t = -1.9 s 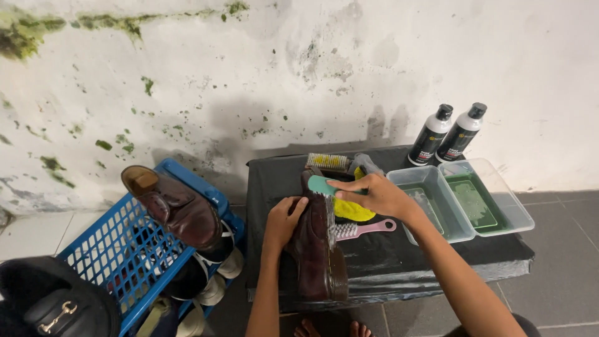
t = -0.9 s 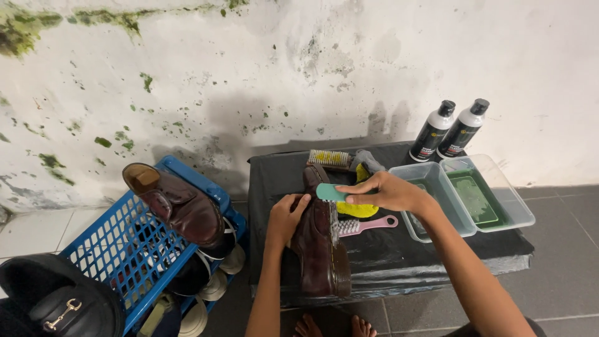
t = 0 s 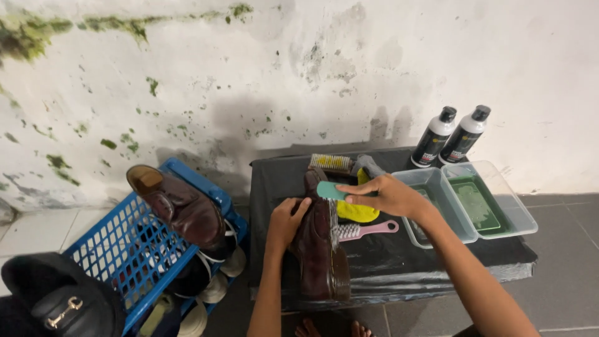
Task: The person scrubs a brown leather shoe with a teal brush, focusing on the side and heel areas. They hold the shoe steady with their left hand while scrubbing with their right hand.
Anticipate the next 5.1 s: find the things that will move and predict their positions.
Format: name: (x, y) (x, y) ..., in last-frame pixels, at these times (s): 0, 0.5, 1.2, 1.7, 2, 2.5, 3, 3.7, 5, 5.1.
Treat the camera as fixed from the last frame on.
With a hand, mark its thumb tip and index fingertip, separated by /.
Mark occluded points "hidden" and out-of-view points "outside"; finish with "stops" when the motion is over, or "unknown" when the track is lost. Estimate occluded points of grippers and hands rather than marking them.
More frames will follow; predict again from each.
right hand: (351, 201)/(342, 189) (344, 192)/(333, 181) (351, 209)/(339, 201) (348, 200)/(338, 193) (349, 197)/(340, 190) (346, 197)/(338, 187) (348, 201)/(337, 190) (348, 205)/(338, 195) (344, 199)/(337, 189) (344, 199)/(337, 188)

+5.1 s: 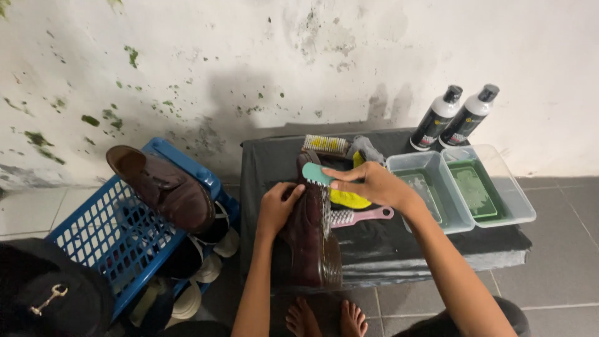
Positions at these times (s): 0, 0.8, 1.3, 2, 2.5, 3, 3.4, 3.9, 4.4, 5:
teal scrub brush: (323, 176) (325, 177) (326, 177) (325, 173) (325, 172) (322, 178) (325, 174) (328, 192) (318, 185) (319, 183)

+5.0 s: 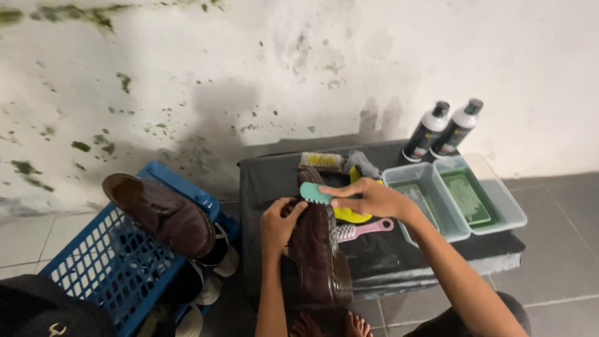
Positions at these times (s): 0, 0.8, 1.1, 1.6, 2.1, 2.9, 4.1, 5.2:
teal scrub brush: (322, 195) (329, 200) (325, 194) (325, 193) (328, 189) (330, 189) (330, 185) (336, 187)
right hand: (337, 205)/(324, 193) (346, 209)/(331, 200) (340, 202)/(328, 192) (339, 204)/(329, 190) (344, 203)/(332, 187) (342, 199)/(329, 184) (344, 198)/(331, 178) (349, 202)/(332, 187)

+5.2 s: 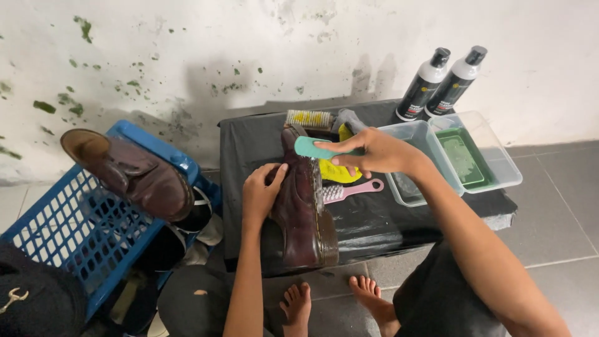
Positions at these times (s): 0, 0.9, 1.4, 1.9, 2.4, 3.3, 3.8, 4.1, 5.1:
teal scrub brush: (322, 148) (324, 154) (320, 145) (322, 161) (316, 159) (315, 167) (316, 161) (322, 155) (322, 173)
right hand: (337, 164)/(318, 148) (342, 165)/(321, 153) (337, 155)/(318, 144) (336, 169)/(317, 157) (331, 167)/(312, 156) (329, 177)/(312, 170) (330, 165)/(316, 158) (340, 162)/(323, 150) (337, 176)/(321, 170)

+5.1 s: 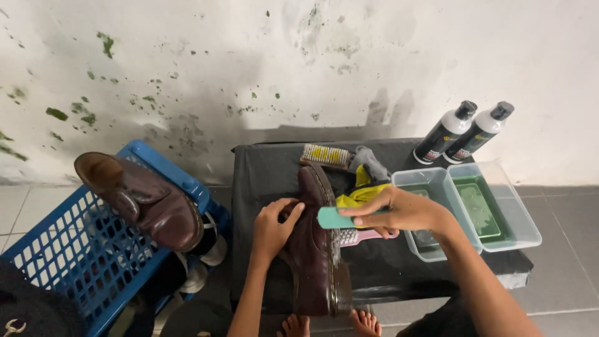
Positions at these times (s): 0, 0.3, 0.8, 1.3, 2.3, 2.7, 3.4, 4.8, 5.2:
teal scrub brush: (343, 218) (340, 224) (344, 201) (344, 211) (345, 215) (340, 185) (337, 195) (342, 213) (336, 209)
left hand: (303, 207)/(297, 204) (304, 208)/(298, 205) (304, 207)/(298, 205) (305, 208)/(299, 206) (304, 201)/(296, 199) (302, 202)/(294, 200) (298, 176)/(291, 164) (299, 190)/(298, 169) (300, 192)/(299, 173)
right hand: (359, 223)/(342, 214) (357, 227)/(340, 219) (359, 213)/(344, 202) (357, 215)/(342, 207) (368, 216)/(350, 213) (357, 196)/(342, 182) (356, 201)/(340, 190) (359, 219)/(343, 210) (351, 213)/(336, 203)

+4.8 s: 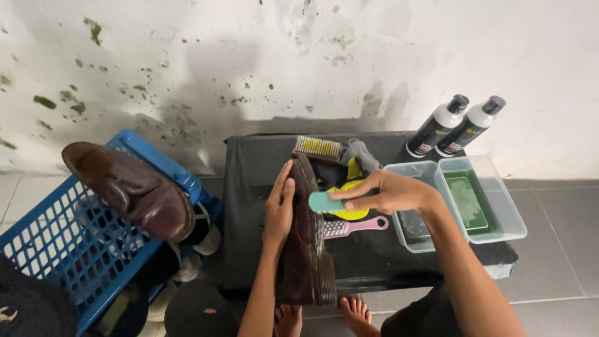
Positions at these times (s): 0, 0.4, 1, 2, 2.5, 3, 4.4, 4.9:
teal scrub brush: (334, 202) (328, 198) (325, 198) (329, 191) (324, 193) (331, 196) (328, 225) (331, 217)
left hand: (291, 179)/(291, 159) (293, 181)/(292, 162) (294, 185)/(293, 164) (291, 181)/(290, 161) (294, 180)/(293, 162) (295, 184)/(294, 160) (292, 188)/(288, 166) (292, 188)/(290, 173)
right hand: (350, 208)/(335, 199) (343, 202)/(328, 192) (338, 205)/(326, 194) (345, 201)/(330, 188) (339, 204)/(326, 189) (344, 215)/(331, 196) (346, 236)/(326, 226) (354, 228)/(333, 218)

